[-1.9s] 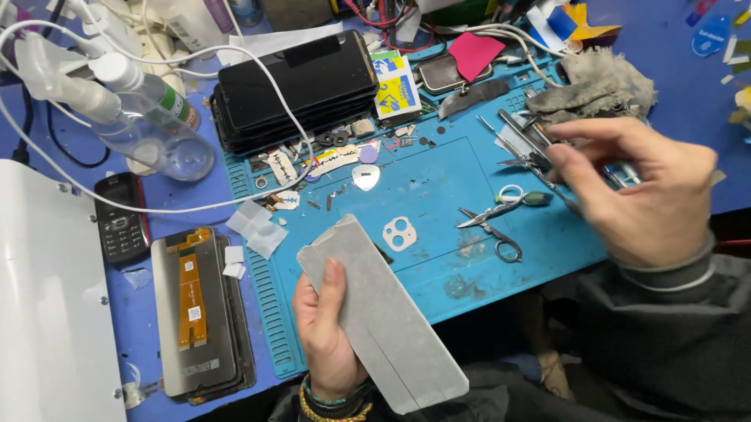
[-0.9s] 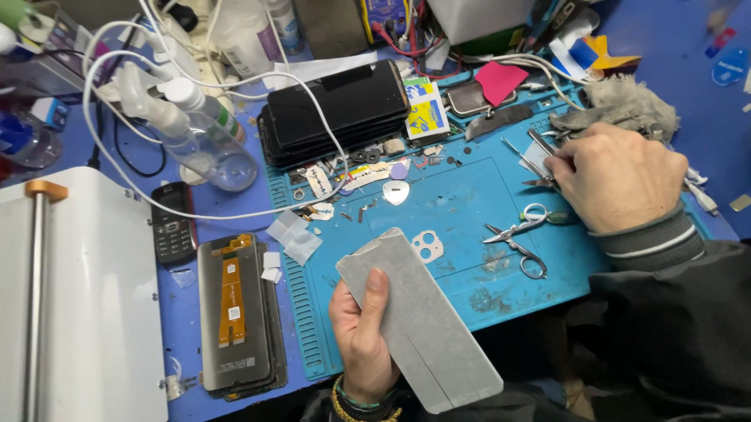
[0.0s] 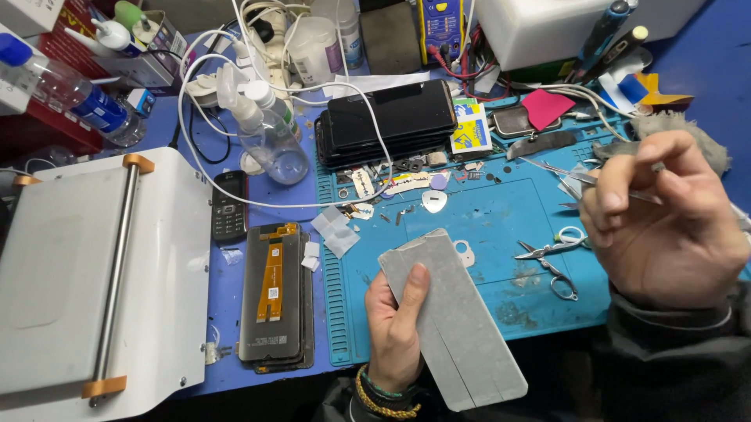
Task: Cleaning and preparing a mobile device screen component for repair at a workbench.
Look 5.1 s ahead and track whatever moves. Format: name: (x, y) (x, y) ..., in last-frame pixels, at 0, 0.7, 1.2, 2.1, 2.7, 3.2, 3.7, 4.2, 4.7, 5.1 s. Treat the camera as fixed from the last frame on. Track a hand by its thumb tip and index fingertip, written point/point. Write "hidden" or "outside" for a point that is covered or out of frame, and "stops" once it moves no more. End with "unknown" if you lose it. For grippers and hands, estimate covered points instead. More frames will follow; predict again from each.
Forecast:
grey film-covered phone panel: (453, 320) (455, 323) (453, 326) (467, 310) (464, 328) (460, 330) (453, 335) stops
slim metal scalpel: (601, 185) (590, 224) (578, 177) (488, 243) (480, 253) (477, 264) (494, 243) (516, 263) (516, 266) (511, 267)
left hand: (419, 270)/(434, 259) (424, 268)/(441, 261) (426, 268)/(442, 260) (459, 272)/(456, 253) (450, 274)/(438, 274) (456, 279)/(443, 230) (448, 277)/(451, 257) stops
right hand: (669, 180)/(646, 161) (634, 249)/(635, 226) (591, 168)/(586, 175) (483, 269)/(488, 274) (489, 295)/(492, 293) (486, 303)/(489, 303) (509, 253)/(500, 225) (498, 261)/(490, 265) (494, 264)/(492, 275) (492, 264)/(490, 273)

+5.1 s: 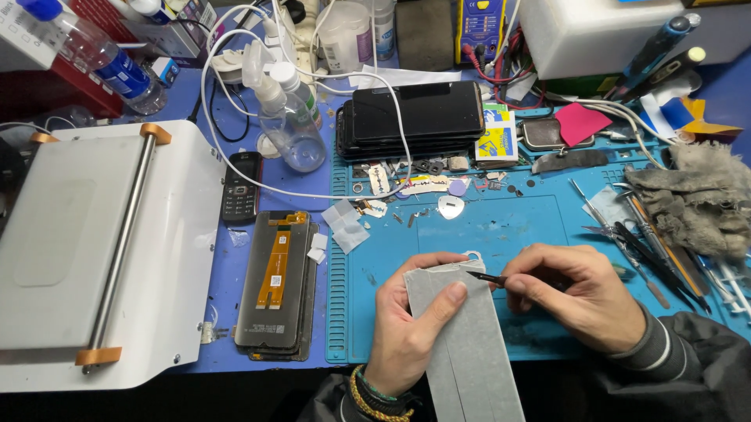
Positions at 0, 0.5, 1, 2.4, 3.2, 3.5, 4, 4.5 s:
grey film-covered phone panel: (464, 348) (464, 348) (463, 348) (455, 348) (454, 357) stops
slim metal scalpel: (528, 285) (527, 285) (527, 285) (518, 259) (520, 266) (522, 266) (529, 271) (532, 268)
left hand: (463, 287)/(463, 264) (464, 287)/(464, 264) (464, 287)/(464, 263) (446, 278)/(456, 264) (455, 283)/(459, 274) stops
right hand: (509, 280)/(505, 289) (509, 281)/(503, 289) (509, 281)/(504, 288) (498, 255)/(492, 263) (497, 268)/(489, 262) (496, 271)/(485, 264) (504, 275)/(490, 269) (509, 269)/(496, 263)

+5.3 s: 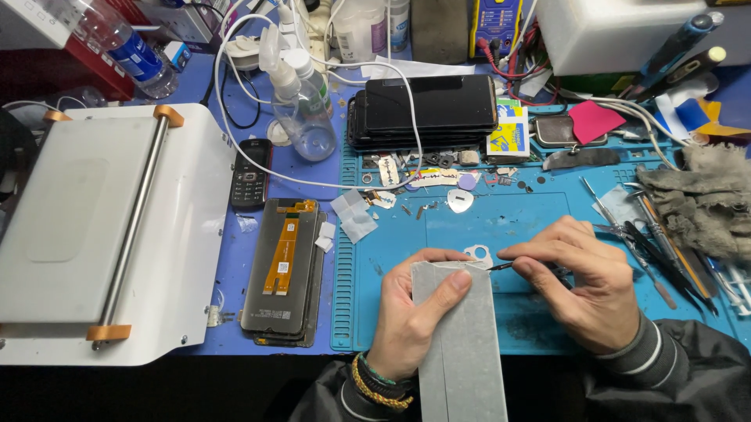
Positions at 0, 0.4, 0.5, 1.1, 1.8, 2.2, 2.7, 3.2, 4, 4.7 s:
slim metal scalpel: (540, 259) (539, 259) (539, 259) (538, 261) (538, 262) (535, 262) (536, 248) (524, 261) (542, 266) (530, 276)
left hand: (466, 274)/(471, 266) (466, 274)/(471, 266) (467, 275)/(472, 267) (468, 276)/(473, 268) (468, 276)/(473, 268) (462, 271)/(474, 261) (452, 266)/(464, 259) (456, 270)/(467, 260) (459, 273)/(468, 264) (463, 275)/(470, 266)
right hand: (516, 261)/(506, 256) (514, 260)/(504, 257) (513, 260)/(505, 257) (511, 262)/(504, 259) (512, 262)/(504, 259) (511, 262)/(504, 258) (516, 240)/(509, 249) (502, 255)/(497, 256) (518, 256)/(516, 253) (508, 274)/(505, 273)

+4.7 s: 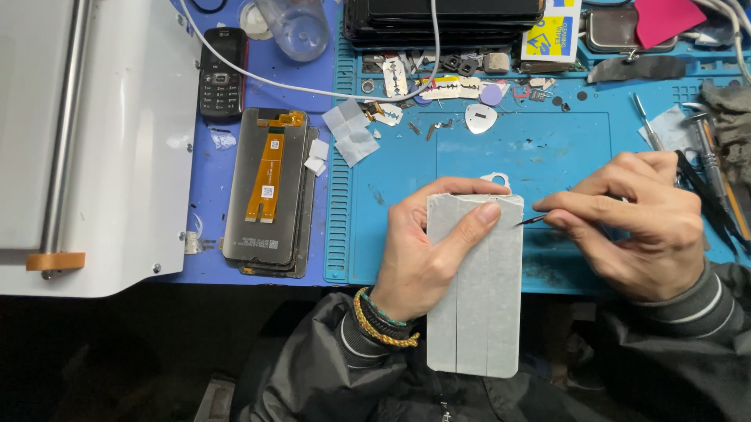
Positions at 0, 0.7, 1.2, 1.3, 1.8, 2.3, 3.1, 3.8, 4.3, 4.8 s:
slim metal scalpel: (571, 211) (575, 214) (563, 213) (565, 213) (563, 207) (578, 204) (562, 227) (573, 242) (578, 243) (571, 245)
left hand: (495, 208)/(502, 196) (488, 204)/(497, 192) (491, 203)/(497, 190) (488, 204)/(494, 190) (489, 201)/(495, 188) (480, 197)/(487, 184) (477, 197)/(485, 183) (465, 183)/(471, 176) (468, 186)/(471, 177) (471, 184)/(475, 177)
right hand: (544, 207)/(540, 206) (548, 212)/(543, 211) (538, 210)/(534, 206) (541, 210)/(536, 209) (539, 200)/(537, 193) (557, 195)/(553, 191) (535, 223)/(530, 217) (545, 248)/(536, 237) stops

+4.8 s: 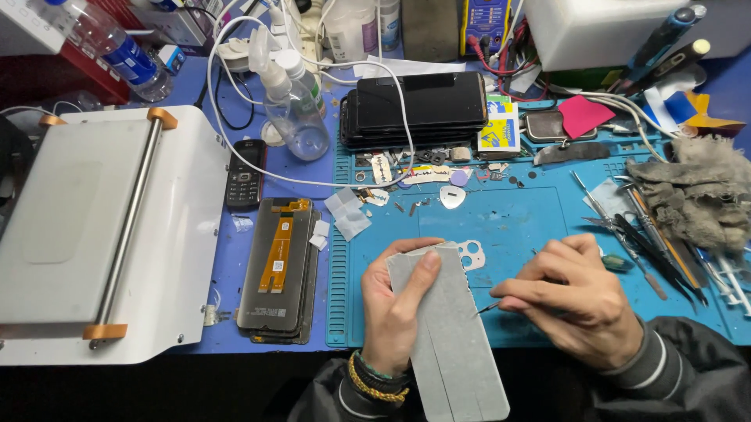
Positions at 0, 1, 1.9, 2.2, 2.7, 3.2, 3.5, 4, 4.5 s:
grey film-covered phone panel: (447, 335) (439, 321) (442, 267) (448, 266) (445, 260) (424, 252) stops
slim metal scalpel: (523, 298) (543, 265) (542, 267) (528, 242) (578, 252) (537, 279) (532, 306) (512, 320) (509, 320)
left hand: (436, 254)/(442, 248) (425, 257)/(432, 246) (447, 271)/(440, 235) (449, 270)/(447, 235) (447, 267)/(442, 234) (426, 254)/(416, 225) (437, 260)/(420, 227) (436, 261)/(424, 232) (431, 259)/(419, 230)
right hand: (504, 302)/(492, 292) (535, 253)/(520, 255) (528, 238)/(496, 228) (514, 232)/(510, 235) (565, 235)/(554, 234) (532, 267)/(514, 262) (525, 312)/(509, 292) (504, 321)/(494, 312) (501, 321)/(490, 310)

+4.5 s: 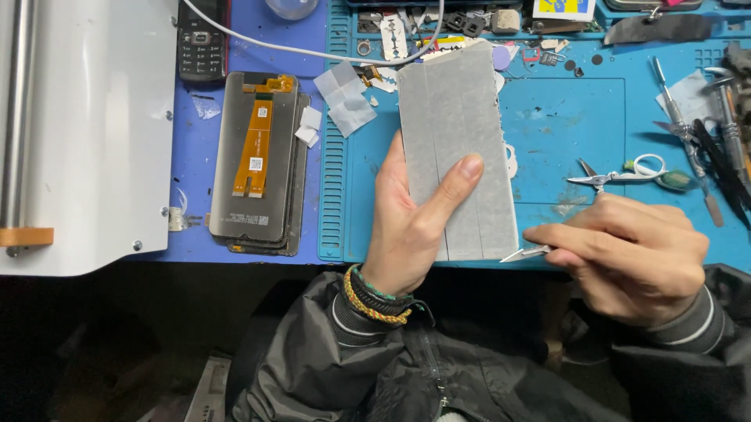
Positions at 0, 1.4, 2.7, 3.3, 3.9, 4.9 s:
grey film-covered phone panel: (459, 154) (457, 154) (457, 154) (452, 151) (454, 152) (473, 166)
slim metal scalpel: (560, 247) (566, 221) (562, 238) (556, 230) (572, 198) (571, 209)
left hand: (474, 162)/(455, 118) (470, 159)/(457, 120) (474, 161)/(453, 115) (474, 160)/(445, 119) (472, 162)/(448, 121) (495, 165)/(473, 117)
right hand: (552, 247)/(533, 232) (560, 218)/(539, 209) (554, 241)/(530, 228) (546, 228)/(532, 221) (564, 191)/(544, 188) (557, 217)/(537, 201)

